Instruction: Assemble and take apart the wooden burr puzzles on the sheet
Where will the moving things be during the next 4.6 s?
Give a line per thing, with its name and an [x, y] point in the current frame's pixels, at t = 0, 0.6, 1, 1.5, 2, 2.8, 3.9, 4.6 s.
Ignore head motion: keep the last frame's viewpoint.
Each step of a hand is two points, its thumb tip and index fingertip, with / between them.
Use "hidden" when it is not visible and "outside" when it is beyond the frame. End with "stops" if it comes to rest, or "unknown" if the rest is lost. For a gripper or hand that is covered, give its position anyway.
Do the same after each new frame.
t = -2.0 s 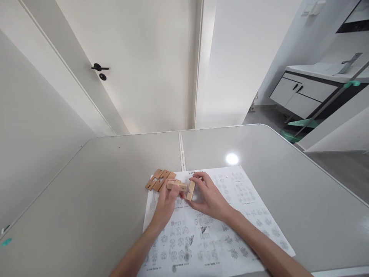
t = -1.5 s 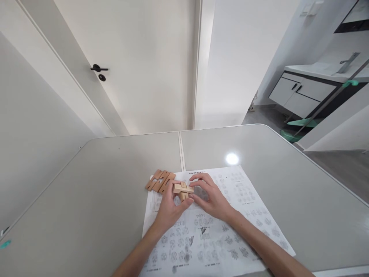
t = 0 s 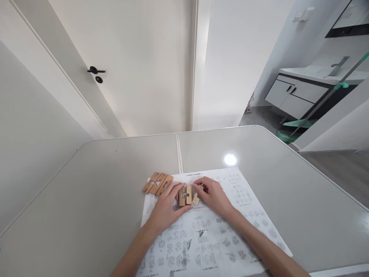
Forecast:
light notched wooden block: [182, 198] [181, 199] [181, 200] [181, 200] [177, 201] [142, 216] hidden [141, 213]
light notched wooden block: [189, 194] [186, 198] [186, 199] [186, 199] [182, 198] [147, 212] hidden [147, 209]
light notched wooden block: [196, 200] [192, 198] [192, 198] [192, 197] [188, 196] [152, 206] hidden hidden
brown notched wooden slat: [150, 182] [150, 182] [150, 182] [150, 182] [150, 182] [150, 182] [152, 181] [173, 182]
brown notched wooden slat: [157, 183] [157, 183] [157, 183] [157, 183] [157, 183] [157, 183] [159, 185] [181, 189]
brown slotted wooden slat: [164, 185] [164, 185] [164, 185] [164, 185] [164, 185] [164, 185] [165, 187] [185, 191]
left hand: [191, 206]/[188, 185] [194, 209]/[189, 185] [193, 209]/[189, 186] [193, 209]/[188, 186] [190, 209]/[184, 187] [156, 214]/[144, 200] [163, 196]/[156, 181] [181, 201]/[179, 190]
right hand: [194, 184]/[194, 190] [191, 190]/[187, 189] [191, 191]/[189, 189] [194, 188]/[190, 188] [194, 188]/[191, 189] [194, 192]/[192, 192] [194, 191]/[191, 192] [208, 218]/[202, 216]

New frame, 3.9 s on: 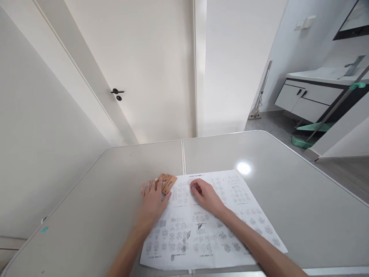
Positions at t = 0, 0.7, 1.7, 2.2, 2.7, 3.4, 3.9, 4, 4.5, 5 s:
brown notched wooden slat: [160, 179] [177, 181] [200, 188] [196, 180] [196, 180] [197, 181] [196, 183] stops
brown notched wooden slat: [165, 182] [183, 186] [198, 199] stops
brown slotted wooden slat: [170, 185] [187, 188] [212, 210] [214, 177] [202, 174] [203, 175] [201, 177] [201, 177] [198, 175] [198, 175]
left hand: [168, 191]/[163, 179] [183, 197]/[182, 187] [199, 192]/[194, 197] [190, 182]/[193, 189] stops
right hand: [194, 188]/[191, 189] [204, 209]/[199, 207] [212, 217]/[217, 213] [213, 178]/[214, 186] [206, 166]/[196, 177] [196, 183]/[197, 168] [196, 185]/[196, 170] [196, 185]/[196, 170] stops

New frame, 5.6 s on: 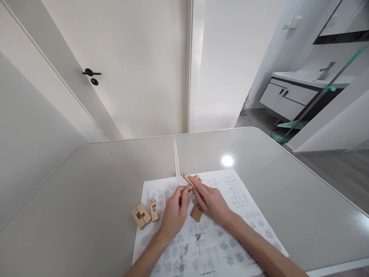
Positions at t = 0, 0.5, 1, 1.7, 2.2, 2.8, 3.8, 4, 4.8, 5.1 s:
brown notched wooden slat: [191, 185] [190, 186] [190, 186] [190, 187] [190, 187] [181, 182] stops
brown notched wooden slat: [197, 212] [197, 212] [197, 212] [197, 212] [197, 212] [199, 207] [202, 180] [200, 180] [200, 176] [199, 176]
brown slotted wooden slat: [190, 182] [187, 186] [186, 185] [186, 186] [186, 186] [180, 182] stops
left hand: [188, 191]/[191, 195] [189, 191]/[190, 199] [189, 191]/[189, 199] [189, 192]/[191, 199] [190, 191]/[190, 199] [179, 184]/[181, 195] [178, 184]/[183, 192] [178, 184]/[184, 192] [177, 183]/[182, 193] [177, 183]/[181, 195]
right hand: [196, 191]/[187, 177] [196, 193]/[185, 181] [195, 194]/[185, 182] [196, 194]/[185, 182] [196, 194]/[184, 183] [195, 197]/[196, 195] [203, 178]/[201, 186] [202, 179]/[197, 183] [204, 176]/[203, 181] [204, 176]/[201, 180]

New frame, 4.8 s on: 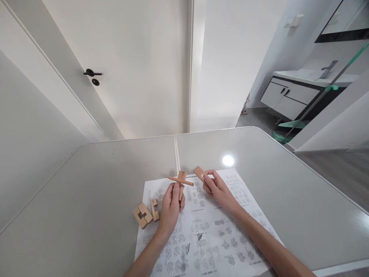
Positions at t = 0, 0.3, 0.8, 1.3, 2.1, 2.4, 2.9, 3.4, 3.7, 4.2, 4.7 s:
brown notched wooden slat: [181, 182] [181, 182] [181, 183] [182, 183] [184, 184] [186, 186] [191, 184] [192, 183] [193, 184] [191, 182] [209, 166]
brown notched wooden slat: [201, 175] [200, 175] [198, 173] [191, 183] [192, 184] [189, 185] [189, 182] [191, 180] [191, 180] [190, 180] [209, 166]
brown slotted wooden slat: [181, 181] [180, 181] [181, 181] [180, 180] [183, 181] [185, 183] [191, 182] [193, 182] [193, 182] [192, 182] [209, 168]
left hand: [178, 183]/[183, 193] [178, 183]/[182, 194] [179, 183]/[184, 192] [179, 182]/[182, 195] [181, 183]/[184, 196] [184, 186]/[190, 197] [187, 188]/[192, 198] [189, 191]/[190, 200] [187, 191]/[188, 201] [181, 186]/[187, 200] [179, 183]/[188, 196]
right hand: [205, 175]/[204, 181] [205, 175]/[202, 179] [207, 175]/[200, 175] [202, 181]/[198, 185] [200, 182]/[193, 182] [199, 184]/[194, 186] [199, 182]/[195, 184] [200, 181]/[195, 183] [200, 183]/[194, 186] [196, 188]/[193, 195] [210, 172]/[210, 177]

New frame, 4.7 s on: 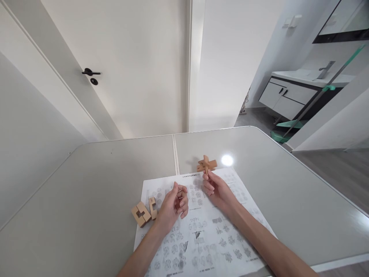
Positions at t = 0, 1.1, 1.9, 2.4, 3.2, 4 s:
light notched wooden block: [138, 215] [138, 215] [137, 220] [144, 218] [175, 201] [179, 196]
light notched wooden block: [144, 212] [144, 212] [143, 217] [149, 215] [181, 203] [180, 199]
light notched wooden block: [153, 208] [153, 208] [153, 210] [157, 207] [185, 197] [191, 191]
brown notched wooden slat: [206, 165] [221, 166] stops
brown notched wooden slat: [206, 165] [221, 166] stops
brown slotted wooden slat: [206, 167] [221, 166] stops
left hand: [177, 182]/[186, 195] [191, 195]/[191, 206] [152, 221]/[139, 201] [158, 216]/[156, 199] [189, 208]/[184, 191] [186, 209]/[184, 188]
right hand: [208, 171]/[208, 176] [208, 170]/[209, 176] [198, 181]/[200, 188] [198, 181]/[199, 188] [196, 183]/[198, 188] [192, 204]/[189, 181]

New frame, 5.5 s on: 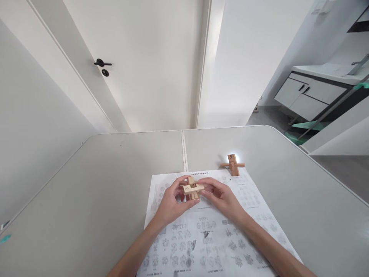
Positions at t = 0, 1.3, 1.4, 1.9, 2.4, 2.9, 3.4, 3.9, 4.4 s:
light notched wooden block: [195, 196] [195, 196] [195, 196] [195, 196] [195, 196] [195, 196] [199, 190] [207, 180] [203, 187]
light notched wooden block: [194, 189] [196, 191] [195, 192] [196, 192] [196, 193] [194, 189] [184, 179] [185, 180] [188, 186]
left hand: [198, 199]/[192, 177] [190, 187]/[193, 190] [190, 187]/[192, 192] [194, 190]/[192, 195] [195, 191]/[191, 195] [203, 207]/[198, 185] [194, 191]/[185, 175] [196, 192]/[188, 176] [201, 198]/[195, 183]
right hand: [203, 190]/[197, 183] [201, 194]/[198, 191] [201, 194]/[197, 191] [201, 195]/[197, 191] [202, 196]/[197, 192] [203, 191]/[199, 185] [196, 202]/[195, 181] [203, 190]/[203, 174] [202, 195]/[196, 184]

